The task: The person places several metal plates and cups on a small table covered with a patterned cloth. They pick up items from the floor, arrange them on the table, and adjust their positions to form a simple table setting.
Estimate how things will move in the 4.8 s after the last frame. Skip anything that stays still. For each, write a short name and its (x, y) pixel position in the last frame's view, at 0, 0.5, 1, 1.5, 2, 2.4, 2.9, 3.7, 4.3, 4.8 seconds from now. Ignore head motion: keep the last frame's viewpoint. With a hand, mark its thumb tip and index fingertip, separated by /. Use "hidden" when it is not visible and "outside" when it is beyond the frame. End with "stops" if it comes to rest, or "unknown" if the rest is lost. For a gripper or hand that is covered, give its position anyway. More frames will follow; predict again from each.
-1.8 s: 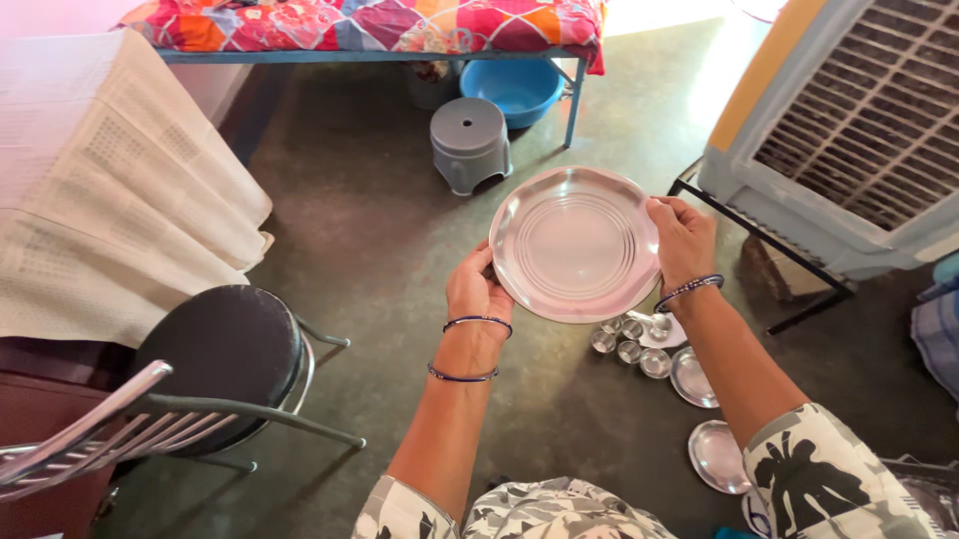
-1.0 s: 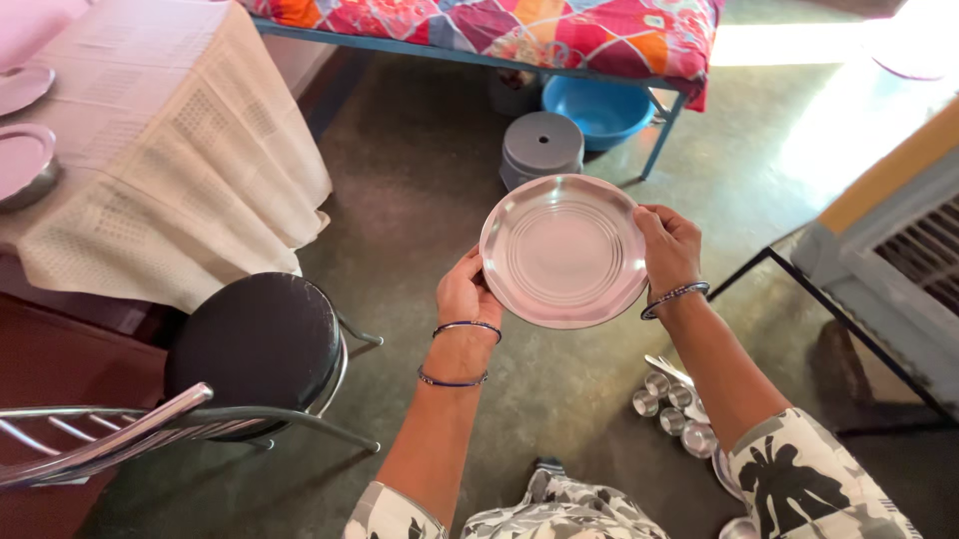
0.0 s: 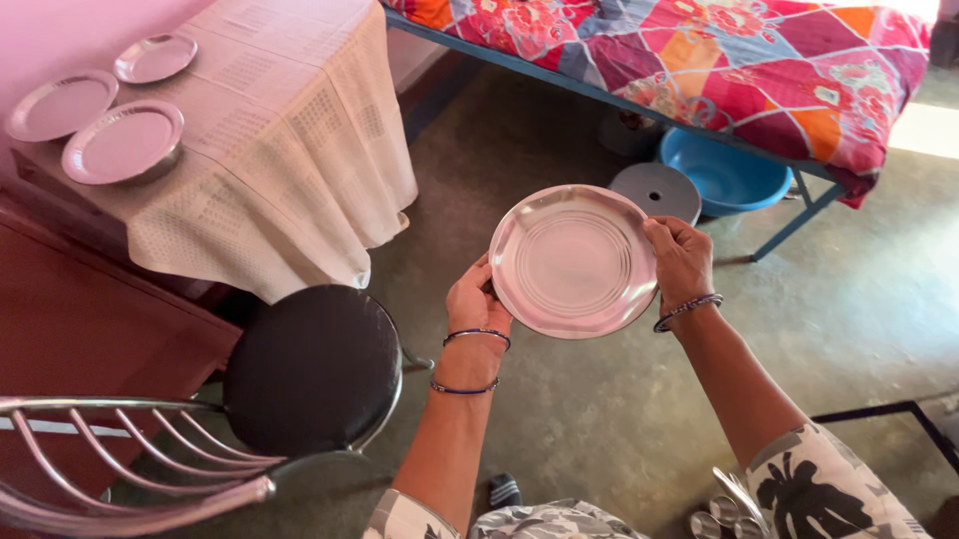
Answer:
ringed steel plate: (574, 262) (530, 180) (496, 128) (448, 96) (384, 82) (337, 78) (285, 37) (253, 43) (239, 34) (212, 29)
left hand: (488, 264)/(500, 245) (456, 193)/(465, 178) (431, 153)/(435, 139) (387, 124)/(390, 111) (324, 110)/(328, 98) (280, 108)/(283, 96) (245, 74)/(239, 61) (221, 76)/(218, 69) (217, 69)/(216, 64) (200, 61)/(194, 62)
right hand: (649, 221)/(637, 222) (589, 136)/(581, 141) (539, 75)/(532, 84) (482, 42)/(476, 52) (417, 32)/(414, 42) (366, 28)/(366, 37) outside outside/(272, 5) outside outside

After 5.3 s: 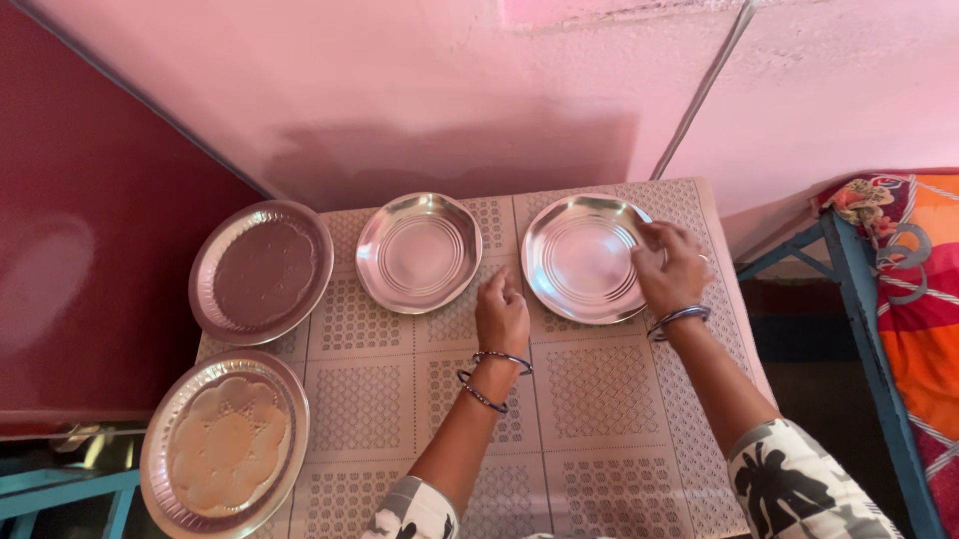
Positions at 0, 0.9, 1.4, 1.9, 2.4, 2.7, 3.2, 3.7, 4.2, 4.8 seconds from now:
ringed steel plate: (590, 259) (604, 240) (608, 240) (611, 241) (622, 231) (635, 225) (654, 230) (646, 232) (672, 215) (672, 215)
ringed steel plate: (420, 253) (416, 248) (421, 254) (422, 256) (433, 251) (447, 247) (464, 248) (457, 249) (471, 246) (471, 246)
left hand: (514, 288)/(507, 263) (441, 302)/(446, 289) (439, 315)/(445, 304) (436, 320)/(442, 295) (460, 340)/(464, 306) (460, 347)/(463, 313) (471, 343)/(472, 311) (462, 343)/(464, 312) (452, 363)/(456, 319) (455, 386)/(449, 344)
right hand: (638, 250)/(643, 228) (559, 307)/(543, 279) (556, 306)/(539, 276) (556, 312)/(539, 278) (546, 328)/(527, 286) (552, 336)/(544, 299) (582, 343)/(593, 302) (578, 342)/(588, 301) (544, 354)/(553, 317) (538, 382)/(547, 344)

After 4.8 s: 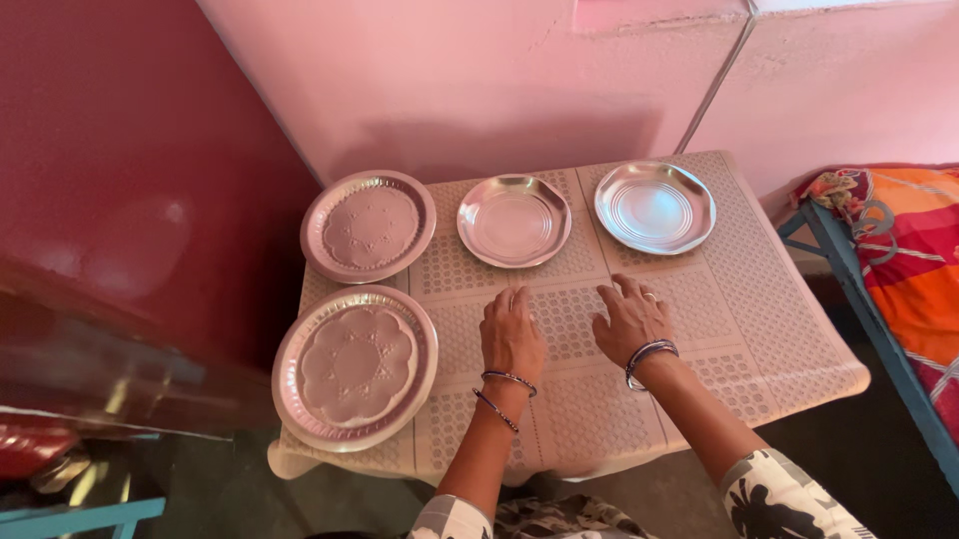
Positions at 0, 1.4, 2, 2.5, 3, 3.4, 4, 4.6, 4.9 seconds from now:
left hand: (529, 321)/(523, 285) (450, 464)/(441, 417) (487, 507)/(477, 461) outside/(636, 528) outside outside outside outside outside
right hand: (597, 317)/(602, 287) (526, 457)/(529, 421) (561, 501)/(563, 462) outside outside outside outside outside outside

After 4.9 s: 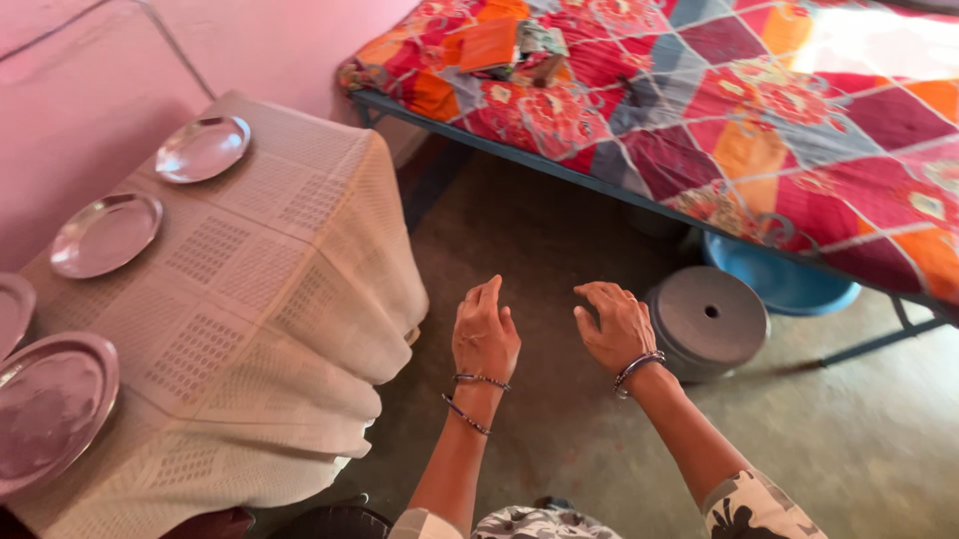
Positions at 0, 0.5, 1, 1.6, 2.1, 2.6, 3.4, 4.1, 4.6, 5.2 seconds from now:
left hand: (504, 311)/(497, 276) (520, 347)/(517, 316) (592, 384)/(597, 350) (729, 497)/(742, 461) outside/(813, 506) outside outside outside outside outside
right hand: (581, 312)/(580, 293) (602, 378)/(605, 358) (677, 434)/(682, 414) outside outside outside outside outside outside outside

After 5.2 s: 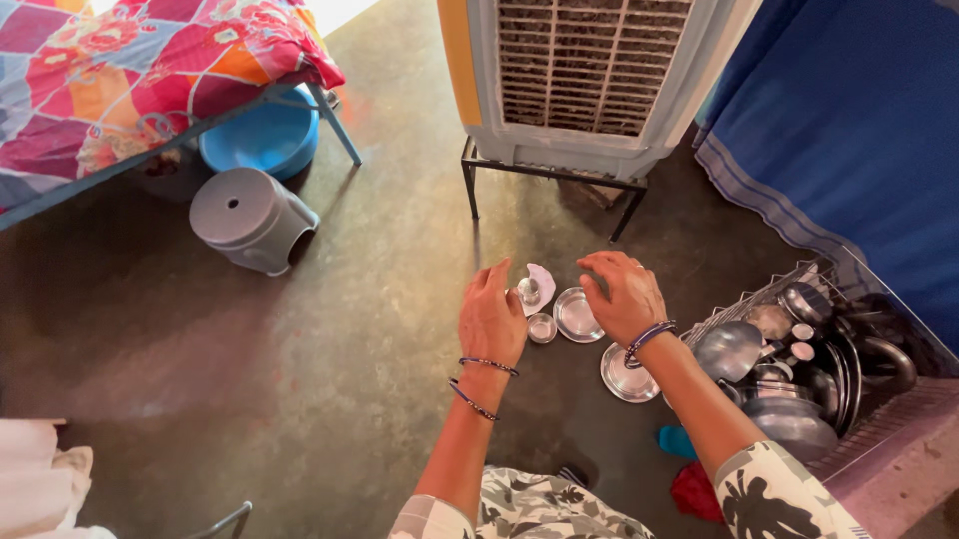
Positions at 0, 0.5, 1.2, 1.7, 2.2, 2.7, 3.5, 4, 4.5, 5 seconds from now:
ringed steel plate: (580, 314) (580, 314) (580, 314) (580, 314) (580, 314) (580, 314) (580, 314) (585, 339) stops
left hand: (511, 292)/(505, 258) (513, 287)/(505, 255) (544, 282)/(536, 254) (563, 312)/(558, 294) (562, 331)/(559, 318) (566, 325)/(565, 314) (561, 335)/(556, 327) (559, 333)/(553, 326) (559, 329)/(551, 321) (562, 318)/(555, 318)
right hand: (586, 279)/(582, 265) (578, 285)/(575, 273) (590, 279)/(585, 269) (595, 313)/(592, 306) (576, 332)/(574, 327) (579, 329)/(578, 322) (605, 344)/(600, 334) (613, 341)/(619, 330) (614, 337)/(618, 336) (613, 327)/(613, 337)

